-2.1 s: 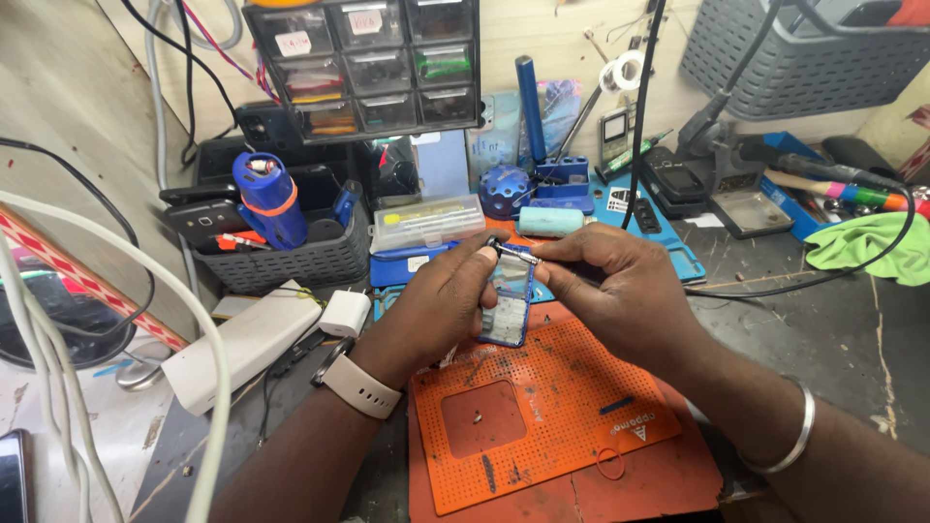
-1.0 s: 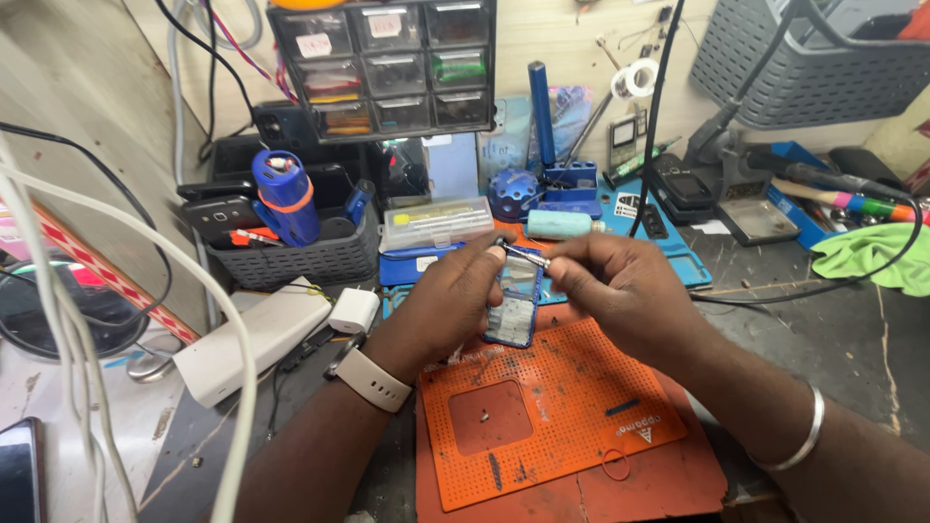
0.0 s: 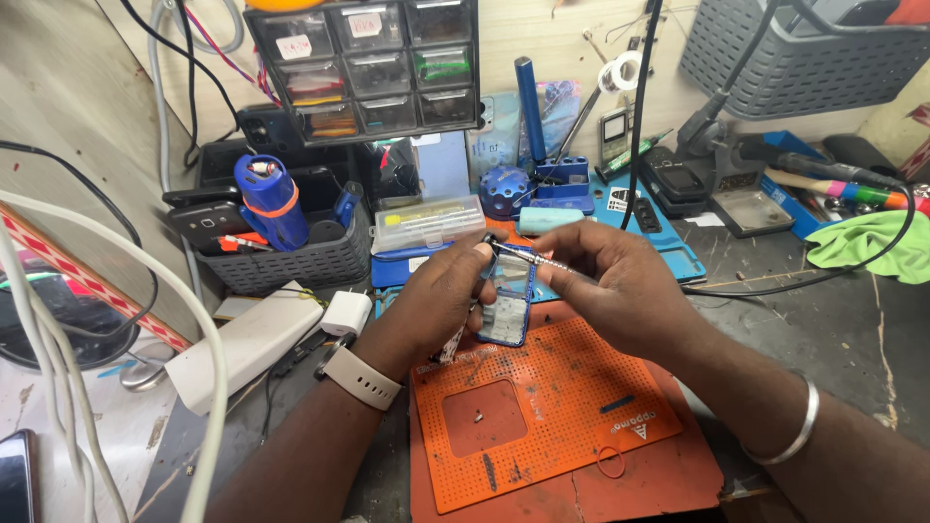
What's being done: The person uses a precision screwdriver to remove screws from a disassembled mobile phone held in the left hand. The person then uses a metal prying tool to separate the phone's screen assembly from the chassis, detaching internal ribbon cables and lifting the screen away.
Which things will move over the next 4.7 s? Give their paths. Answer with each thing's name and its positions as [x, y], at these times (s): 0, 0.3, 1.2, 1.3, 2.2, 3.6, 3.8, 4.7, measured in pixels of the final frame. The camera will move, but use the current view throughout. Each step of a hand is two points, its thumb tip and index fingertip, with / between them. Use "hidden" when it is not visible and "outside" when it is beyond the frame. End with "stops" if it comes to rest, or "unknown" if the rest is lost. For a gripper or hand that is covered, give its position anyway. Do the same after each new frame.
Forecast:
disassembled black keypad phone: [471, 301] [470, 298] [478, 295] [482, 296] [492, 310] [501, 312] stops
silver precision screwdriver: [549, 264] [538, 258] [572, 236] [569, 256] [566, 250] [557, 250] stops
left hand: [482, 245]/[510, 242] [480, 245]/[503, 236] [468, 225]/[516, 249] [474, 227]/[522, 245] [490, 241]/[534, 271] [495, 244]/[539, 264] [498, 244]/[535, 274] [500, 249]/[538, 276]
right hand: [546, 276]/[541, 261] [546, 274]/[541, 261] [561, 254]/[571, 246] [548, 271]/[551, 249] [542, 272]/[546, 269] [535, 271]/[537, 264] stops

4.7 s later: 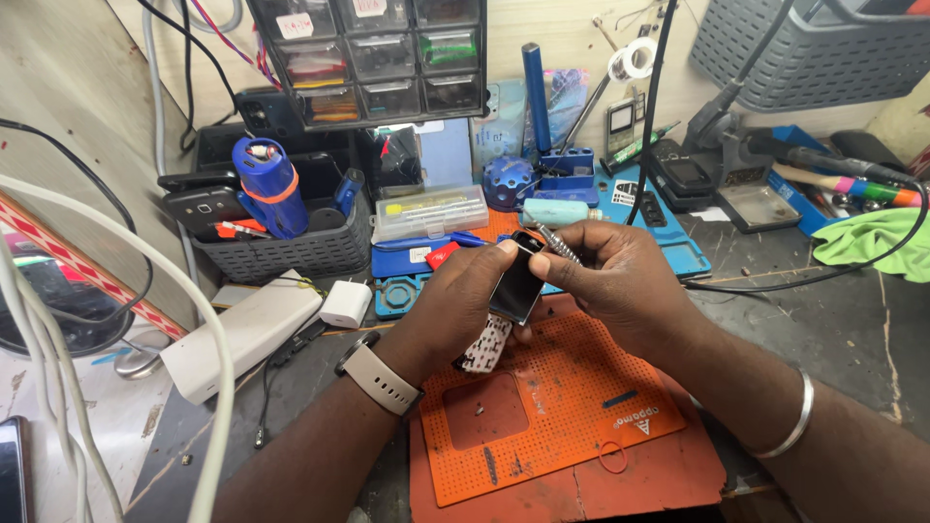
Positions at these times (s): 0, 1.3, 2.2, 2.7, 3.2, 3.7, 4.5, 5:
disassembled black keypad phone: [504, 305] [523, 315] [523, 316] [524, 317] [519, 321] [516, 318] [508, 315] [500, 310]
silver precision screwdriver: [559, 245] [560, 252] [557, 266] [555, 269] [560, 251] stops
left hand: [503, 243]/[541, 271] [524, 252]/[549, 292] [526, 246]/[541, 308] [530, 248]/[552, 299] [520, 244]/[543, 300] [513, 239]/[544, 297] [501, 230]/[547, 288] [513, 259]/[537, 284]
right hand: [543, 262]/[539, 256] [535, 268]/[539, 272] [536, 271]/[545, 266] [531, 276]/[548, 269] [537, 272]/[535, 272] [538, 269]/[533, 271] [541, 270]/[545, 276] [546, 263]/[546, 273]

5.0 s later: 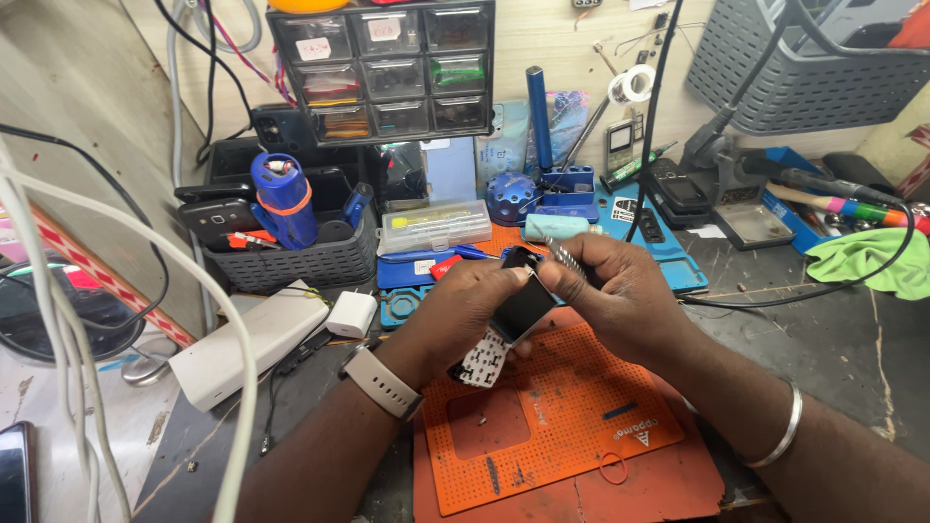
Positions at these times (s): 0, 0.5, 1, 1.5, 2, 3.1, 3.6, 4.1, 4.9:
disassembled black keypad phone: [504, 320] [503, 337] [505, 338] [509, 339] [515, 333] [507, 325] [501, 326] [504, 329] [509, 331]
silver precision screwdriver: [567, 260] [578, 303] [582, 296] [568, 285] [570, 275] [573, 271] [569, 276] [581, 286] [570, 282]
left hand: [517, 271]/[540, 295] [521, 287]/[540, 314] [525, 283]/[547, 320] [527, 276]/[550, 313] [530, 283]/[538, 321] [523, 266]/[539, 311] [514, 255]/[538, 303] [514, 259]/[545, 303] [527, 276]/[544, 315]
right hand: [549, 274]/[548, 284] [552, 313]/[537, 277] [552, 308]/[547, 288] [554, 300]/[552, 292] [555, 299]/[556, 293] [559, 292]/[557, 285] [553, 294]/[543, 276] [553, 295]/[545, 273] [558, 302]/[559, 292]

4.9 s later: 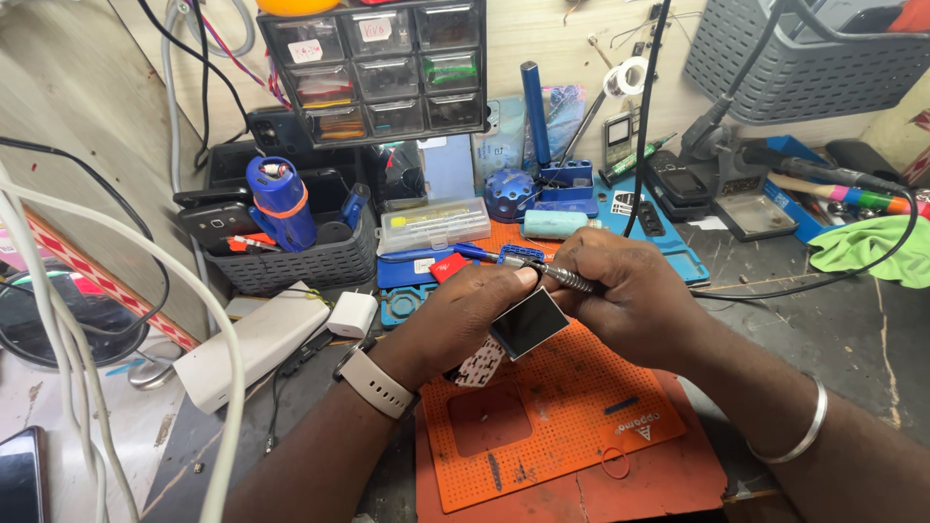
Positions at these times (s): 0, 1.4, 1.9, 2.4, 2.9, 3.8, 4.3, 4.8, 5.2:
disassembled black keypad phone: [507, 328] [505, 327] [506, 325] [491, 306] [506, 306] [506, 323] [515, 325] [517, 322] [521, 318]
silver precision screwdriver: [568, 278] [568, 274] [565, 267] [565, 269] [553, 275] [615, 290] [604, 296] [608, 306] [608, 282]
left hand: [524, 273]/[543, 311] [523, 268]/[540, 309] [523, 266]/[533, 317] [492, 248]/[528, 282] [513, 264]/[549, 270] [507, 263]/[539, 291] [520, 270]/[546, 294] [524, 270]/[542, 290] [524, 270]/[542, 276]
right hand: [557, 298]/[557, 288] [554, 296]/[547, 278] [554, 296]/[547, 275] [548, 306]/[536, 270] [572, 288]/[556, 286] [554, 310]/[544, 257] [554, 300]/[551, 284] [553, 295]/[556, 290] [554, 299]/[557, 270]

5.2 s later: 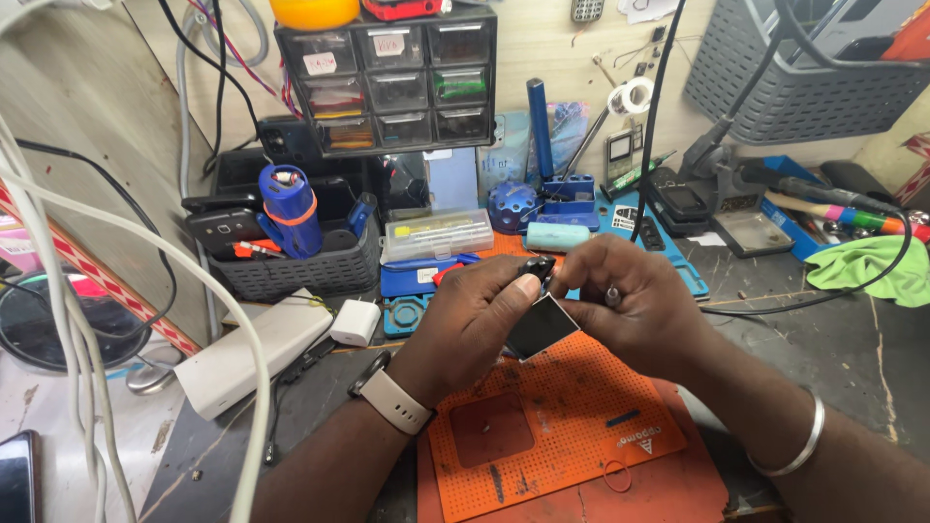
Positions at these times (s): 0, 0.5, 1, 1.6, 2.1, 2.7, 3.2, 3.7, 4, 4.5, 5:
disassembled black keypad phone: [526, 328] [532, 334] [527, 328] [526, 334] [523, 329] [515, 332] [495, 315] [493, 317] [487, 312] [526, 297] [538, 295]
silver precision screwdriver: [612, 295] [608, 291] [605, 285] [596, 295] [596, 289] [594, 293] [591, 291] [559, 333] [580, 315] [607, 289] [618, 289]
left hand: [531, 282]/[547, 287] [541, 297]/[553, 288] [530, 284]/[545, 272] [530, 288]/[548, 271] [526, 281]/[542, 289] [521, 284]/[540, 301] [480, 244]/[511, 264] [463, 234]/[470, 261] [452, 232]/[481, 266] [483, 238]/[508, 265] [534, 309]/[525, 239]
right hand: [558, 310]/[561, 282] [563, 319]/[569, 287] [560, 313]/[539, 302] [556, 323]/[531, 325] [563, 315]/[535, 324] [556, 308]/[533, 314] [537, 336]/[554, 287] [515, 384]/[518, 331] [543, 333]/[540, 323] [565, 274]/[561, 265] [572, 273]/[570, 258]

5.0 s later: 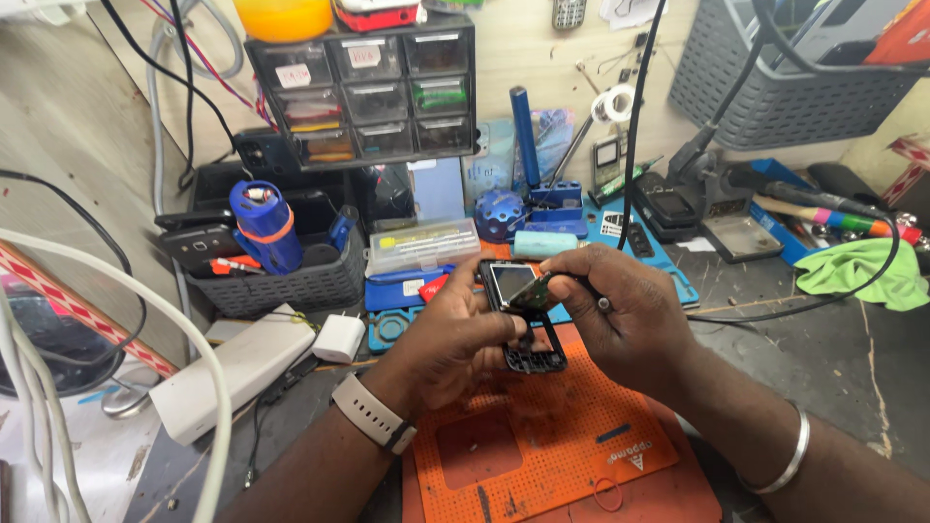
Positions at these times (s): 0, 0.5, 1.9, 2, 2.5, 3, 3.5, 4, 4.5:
disassembled black keypad phone: [522, 309] [521, 310] [528, 297] [529, 299] [524, 299] [523, 298] [493, 318] [481, 320] [479, 323]
silver precision screwdriver: [600, 302] [579, 313] [598, 296] [598, 300] [592, 296] [593, 321] [557, 395] [600, 267] [536, 280]
left hand: [518, 324]/[509, 252] [518, 322]/[488, 254] [493, 287]/[508, 262] [496, 294]/[509, 260] [498, 300]/[493, 254] [498, 313]/[493, 250] [501, 299]/[459, 248] [468, 295]/[479, 247] [482, 298]/[470, 252]
right hand: [554, 287]/[553, 271] [538, 318]/[532, 299] [555, 289]/[548, 276] [551, 293]/[544, 279] [548, 296]/[543, 272] [564, 300]/[542, 289] [523, 360]/[495, 356] [573, 304]/[564, 270] [538, 305]/[534, 270]

